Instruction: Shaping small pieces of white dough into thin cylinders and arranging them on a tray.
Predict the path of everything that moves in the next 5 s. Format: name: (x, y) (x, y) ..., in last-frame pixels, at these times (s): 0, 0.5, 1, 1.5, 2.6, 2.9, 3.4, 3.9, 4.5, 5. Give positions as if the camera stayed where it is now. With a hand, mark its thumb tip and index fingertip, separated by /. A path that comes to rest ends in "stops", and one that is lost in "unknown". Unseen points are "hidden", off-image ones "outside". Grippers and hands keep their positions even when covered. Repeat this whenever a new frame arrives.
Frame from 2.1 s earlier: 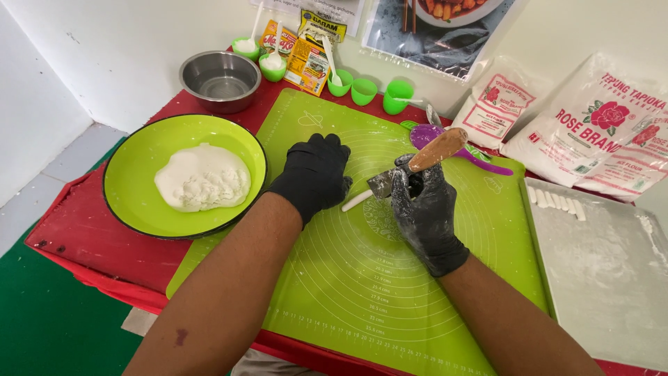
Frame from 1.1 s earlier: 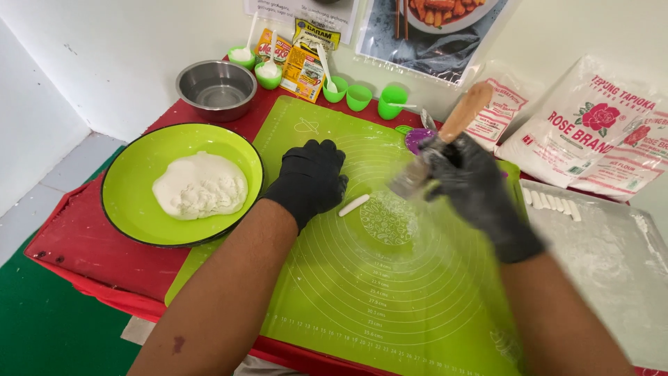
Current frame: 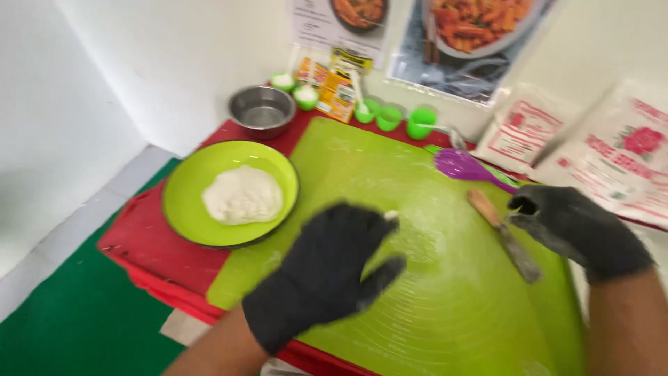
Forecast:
left hand: (404, 259)/(397, 222) (196, 224)/(200, 197) (222, 200)/(216, 169) (225, 197)/(225, 173) (243, 200)/(239, 172) stops
right hand: (514, 221)/(512, 210) (292, 200)/(281, 178) (239, 189)/(229, 161) (256, 204)/(255, 194) (272, 208)/(274, 206) (267, 205)/(267, 196) (259, 219)/(263, 210) (265, 196)/(267, 194) (261, 197)/(263, 192) (249, 192)/(247, 183)

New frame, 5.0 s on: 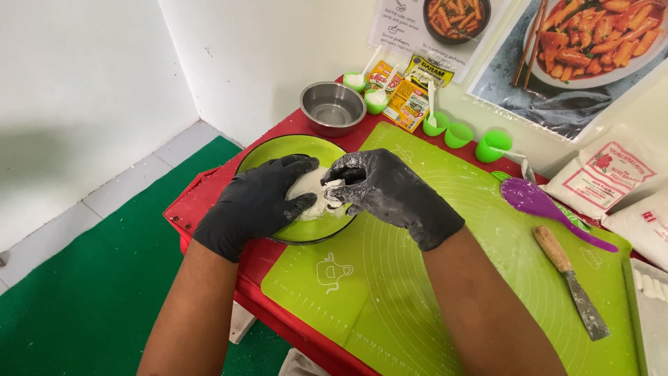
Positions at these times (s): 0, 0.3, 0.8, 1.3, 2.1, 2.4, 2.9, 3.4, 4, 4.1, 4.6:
small piece of white dough: (334, 191) (333, 182) (334, 191) (334, 188) (314, 177) (324, 175) (324, 175) (324, 177) (331, 175) (344, 161) (346, 163)
left hand: (317, 195)/(314, 165) (316, 196)/(313, 165) (318, 195)/(312, 164) (319, 201)/(315, 162) (324, 184)/(323, 163) (321, 173)/(320, 168) (327, 181)/(318, 179) (318, 174)/(318, 175) (321, 174)/(318, 176) (328, 185)/(322, 177) (332, 203)/(341, 188)
right hand: (328, 190)/(324, 180) (325, 197)/(319, 172) (328, 186)/(320, 181) (326, 182)/(321, 174) (329, 179)/(327, 161) (322, 180)/(315, 160) (322, 181)/(317, 162) (320, 185)/(314, 169) (321, 178)/(319, 169) (332, 159)/(330, 153) (337, 170)/(331, 151)

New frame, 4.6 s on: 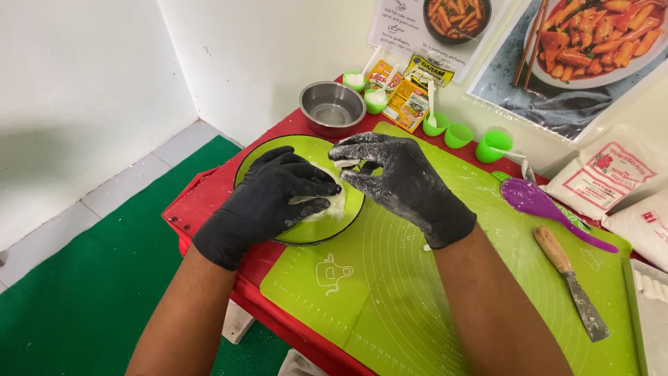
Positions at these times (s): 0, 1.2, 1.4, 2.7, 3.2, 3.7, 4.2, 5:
small piece of white dough: (347, 163) (486, 246) (542, 288) (573, 302) (542, 297) hidden hidden hidden
left hand: (332, 204)/(341, 189) (479, 247)/(488, 224) (578, 279)/(596, 226) (559, 299)/(570, 288) (559, 265)/(552, 240) (544, 229)/(537, 217) (528, 215)/(537, 211) (522, 212)/(535, 210)
right hand: (337, 171)/(331, 151) (479, 266)/(471, 233) (530, 303)/(528, 268) (573, 311)/(581, 284) (531, 306)/(535, 283) (495, 341)/(483, 285) (507, 340)/(497, 288) (499, 360)/(483, 302)

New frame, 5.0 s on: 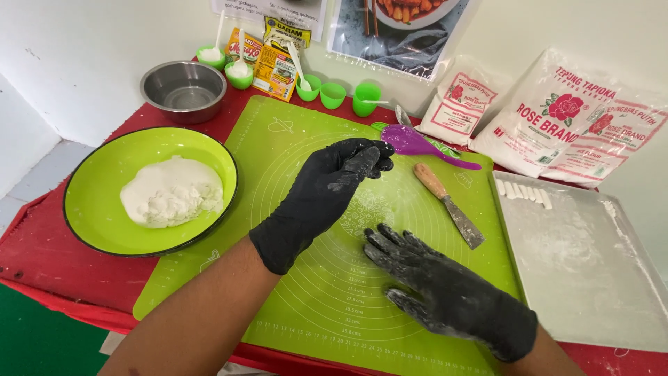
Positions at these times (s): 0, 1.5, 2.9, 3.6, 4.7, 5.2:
right hand: (388, 293)/(366, 247) (388, 280)/(368, 233) (403, 270)/(388, 225) (402, 260)/(398, 222) (387, 267)/(384, 214) (380, 291)/(362, 239)

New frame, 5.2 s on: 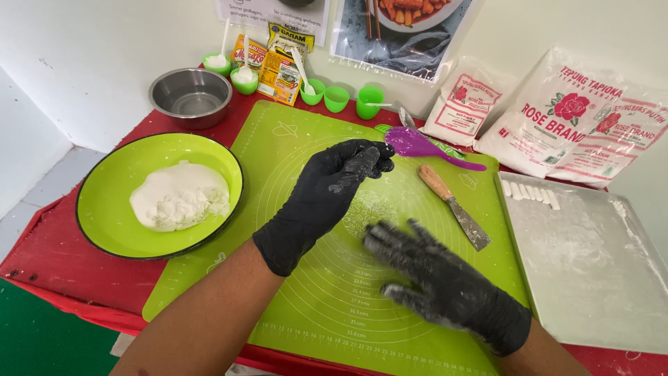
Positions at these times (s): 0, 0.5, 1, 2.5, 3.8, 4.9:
small piece of white dough: (397, 234) (402, 240) (409, 233) hidden (389, 197) hidden
left hand: (375, 152)/(389, 149) (375, 152)/(388, 149) (373, 153)/(387, 150) (363, 321)/(360, 255) stops
right hand: (383, 291)/(365, 240) (407, 273)/(397, 242) (412, 262)/(405, 235) (409, 292)/(401, 245) (384, 158)/(372, 158) (343, 173)/(330, 132)

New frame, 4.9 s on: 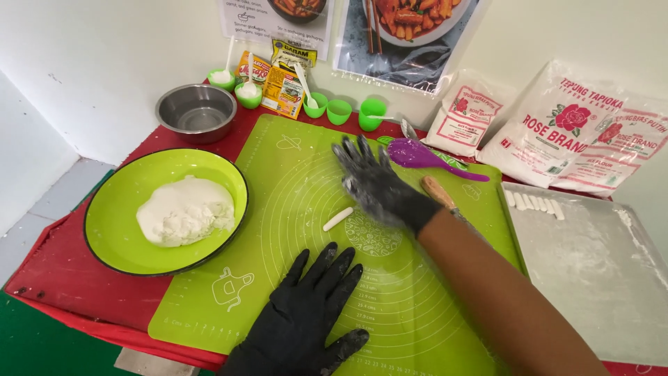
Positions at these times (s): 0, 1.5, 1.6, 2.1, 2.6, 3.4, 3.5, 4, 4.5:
right hand: (345, 184)/(332, 143) (331, 175)/(319, 141) (329, 135)/(315, 123) (380, 244)/(367, 197) (398, 286)/(392, 229) (339, 175)/(327, 147) (350, 210)/(338, 171) (428, 309)/(419, 263) (341, 193)/(328, 152)

